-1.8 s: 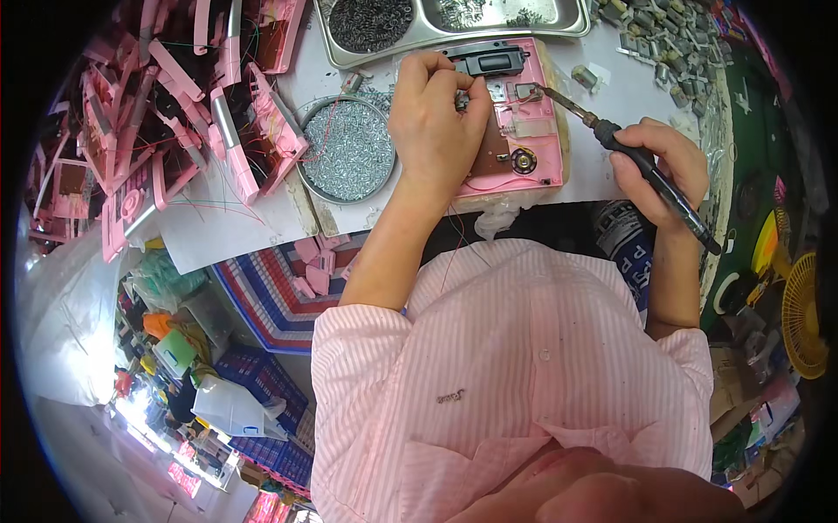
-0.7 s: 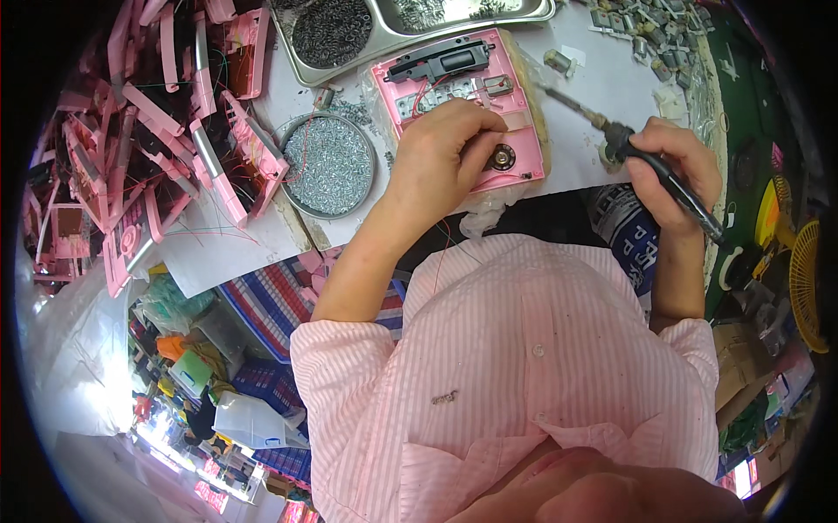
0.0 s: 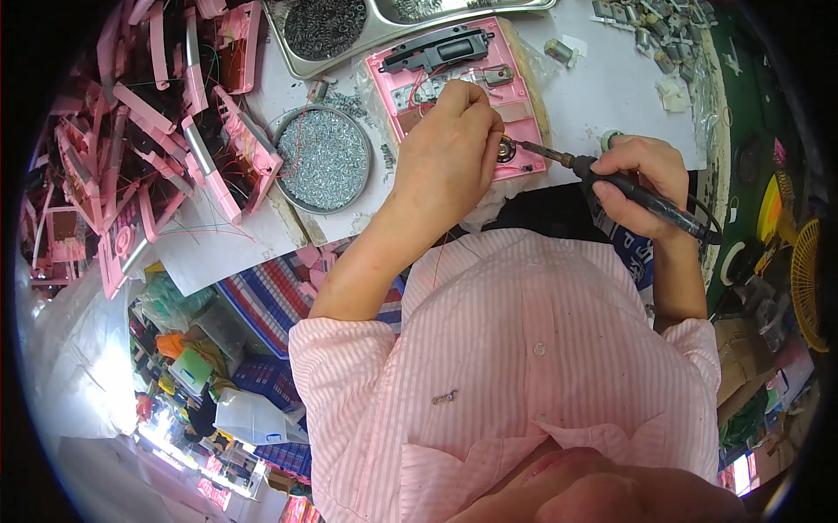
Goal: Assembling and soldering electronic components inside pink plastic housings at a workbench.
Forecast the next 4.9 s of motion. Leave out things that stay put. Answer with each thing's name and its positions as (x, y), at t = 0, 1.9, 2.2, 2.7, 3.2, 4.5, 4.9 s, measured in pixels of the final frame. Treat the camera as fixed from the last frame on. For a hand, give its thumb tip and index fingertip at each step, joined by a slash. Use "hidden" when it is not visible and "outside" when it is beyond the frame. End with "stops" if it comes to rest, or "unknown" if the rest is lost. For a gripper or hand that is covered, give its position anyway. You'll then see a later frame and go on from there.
left hand: (497, 135)/(494, 128) (497, 137)/(496, 127) (496, 139)/(498, 128) (503, 141)/(505, 135) (505, 139)/(502, 135) (418, 131)/(422, 107) (470, 124)/(484, 100)
right hand: (596, 185)/(601, 167) (603, 181)/(605, 165) (613, 179)/(616, 159) (605, 182)/(608, 165) (596, 185)/(599, 166) (579, 203)/(588, 166) (513, 169)/(516, 134)

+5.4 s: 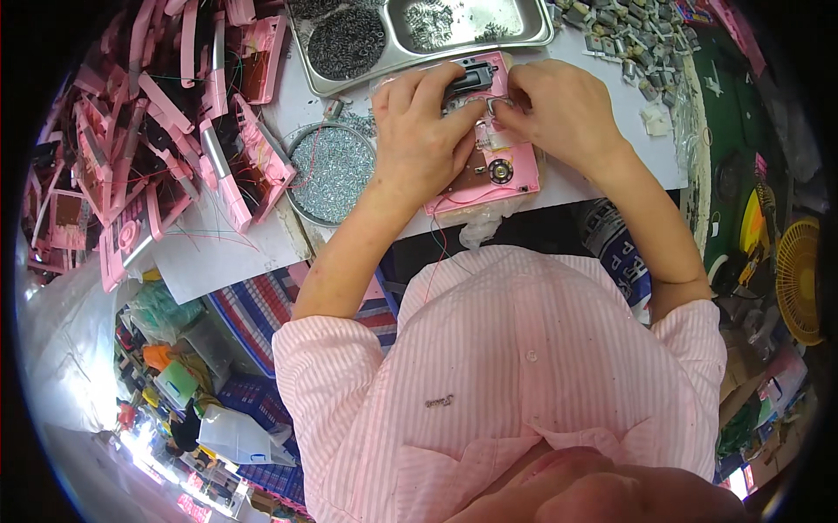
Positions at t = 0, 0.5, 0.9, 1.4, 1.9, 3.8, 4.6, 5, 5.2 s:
grey electric screwdriver: hidden hidden hidden hidden hidden hidden (698, 183) (713, 201) (709, 201)
left hand: (469, 128)/(482, 107) (467, 130)/(480, 111) (460, 160)/(475, 119) (450, 192)/(469, 133) (457, 185)/(482, 125) (342, 163)/(336, 181) (503, 196)/(494, 189) (516, 199)/(504, 194) (527, 202)/(515, 196)
right hand: (505, 102)/(522, 94) (506, 105)/(518, 99) (568, 54)/(573, 40) (759, 70)/(759, 67) unknown

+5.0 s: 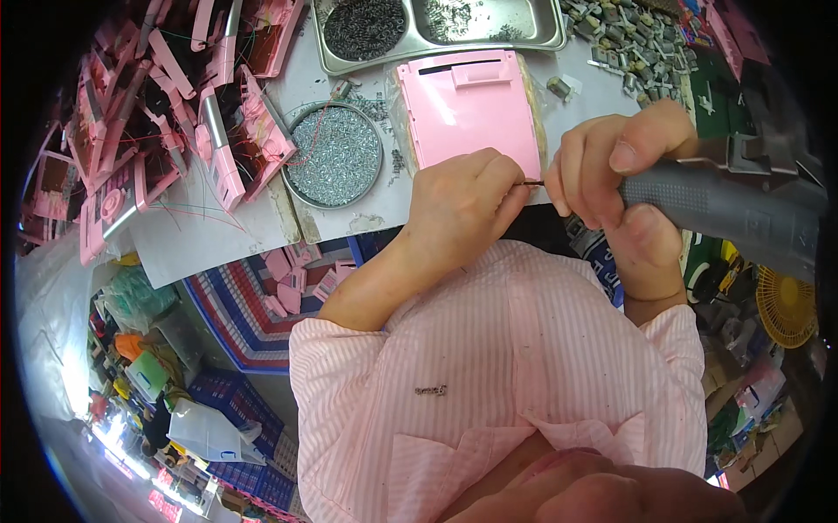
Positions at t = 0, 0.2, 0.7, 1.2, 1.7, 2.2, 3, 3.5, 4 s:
grey electric screwdriver: (707, 203) (706, 205) (657, 216) (697, 213) (678, 123) (675, 99) (694, 147) (713, 164) (709, 125)
left hand: (521, 191)/(510, 185) (530, 195)/(520, 188) (524, 168)/(503, 167) (531, 190)/(524, 181) (350, 161)/(340, 153) (342, 146)/(335, 147) (507, 180)/(499, 168) (518, 193)/(505, 177) (511, 177)/(494, 164)
right hand: (636, 231)/(619, 142) (626, 222)/(616, 148) (559, 207)/(569, 176) (627, 228)/(623, 157) (600, 119)/(591, 79) (590, 104)/(574, 53) (679, 211)/(650, 110) (706, 228)/(682, 133) (660, 136)/(620, 66)

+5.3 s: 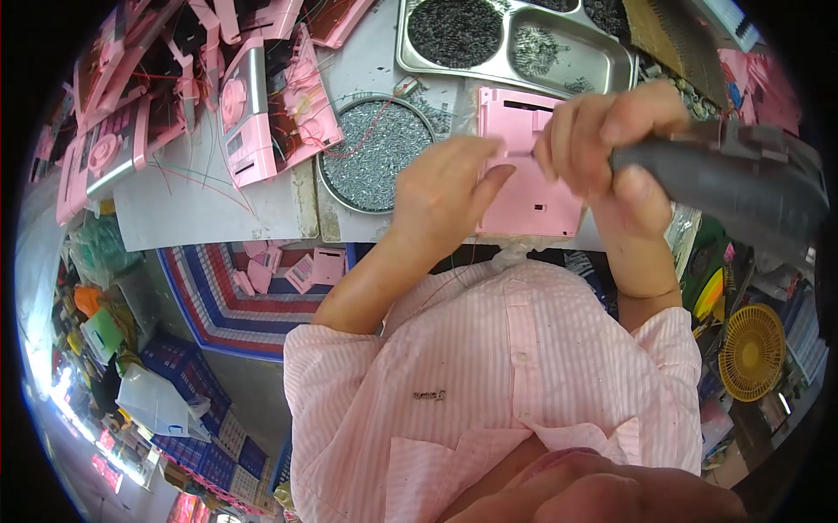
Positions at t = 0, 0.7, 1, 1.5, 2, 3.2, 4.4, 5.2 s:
pink housing with circuit board: (529, 167) (529, 167) (529, 167) (529, 167) (529, 167) (529, 167) (517, 204) hidden
pink plastic back cover: (529, 165) (529, 165) (529, 165) (529, 165) (529, 165) (529, 165) (515, 208) hidden
grey electric screwdriver: (700, 177) (660, 64) (641, 155) (636, 178) (588, 125) (633, 353) (754, 322) (751, 161)
left hand: (494, 169)/(489, 156) (434, 157)/(429, 153) (479, 169)/(478, 157) (484, 174)/(473, 166) (417, 156)/(404, 156) (493, 222)/(485, 221) (480, 213)/(472, 184) (255, 142)/(224, 128)
right hand: (631, 178)/(610, 111) (548, 73)/(532, 40) (582, 191)/(550, 120) (567, 196)/(544, 131) (485, 141)/(496, 121) (564, 312)/(557, 251) (783, 347)/(804, 312) (709, 169)/(737, 101)

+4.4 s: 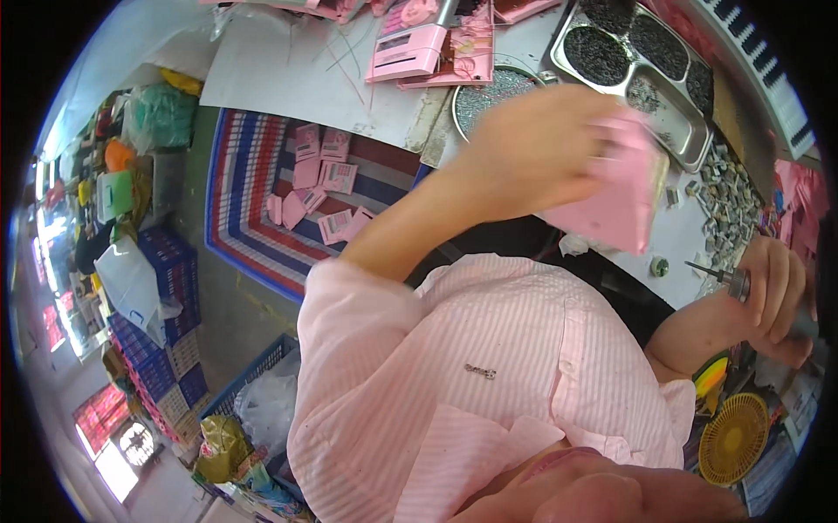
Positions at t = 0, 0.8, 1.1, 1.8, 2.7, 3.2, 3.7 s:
grey electric screwdriver: (779, 298) (778, 200) (792, 149) hidden hidden hidden hidden
pink housing with circuit board: (416, 37) (415, 20) (325, 25) (627, 187) (611, 173) stops
left hand: (581, 177)/(594, 141) (413, 51)/(395, 26) (265, 61)/(274, 53) (631, 123)/(636, 103) (589, 229)/(618, 211) (578, 241)/(602, 233) (570, 234)/(591, 228)
right hand: (799, 331)/(815, 277) (749, 199)/(774, 162) (731, 205)/(777, 208) (652, 202)/(648, 166) (602, 275)/(639, 219) (602, 250)/(618, 221) (594, 248)/(603, 224)

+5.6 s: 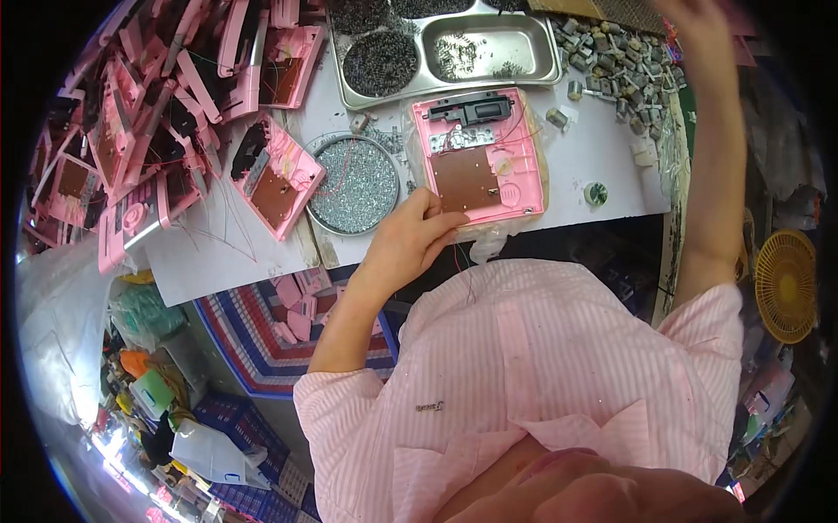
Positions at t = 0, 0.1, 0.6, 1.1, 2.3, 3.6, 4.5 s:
small white plastic piece: hidden hidden hidden hidden (641, 120) (556, 202) (513, 168)
left hand: (449, 235)/(463, 217) (446, 237)/(460, 221) (445, 236)/(460, 218) (443, 238)/(457, 218) (499, 53)/(498, 44) (515, 215)/(514, 196) (492, 201)/(493, 191)
right hand: outside (569, 142)/(564, 125) (511, 204)/(518, 193) (509, 205)/(516, 197) (627, 121)/(632, 108) (567, 210)/(555, 183) (535, 175)/(531, 156)

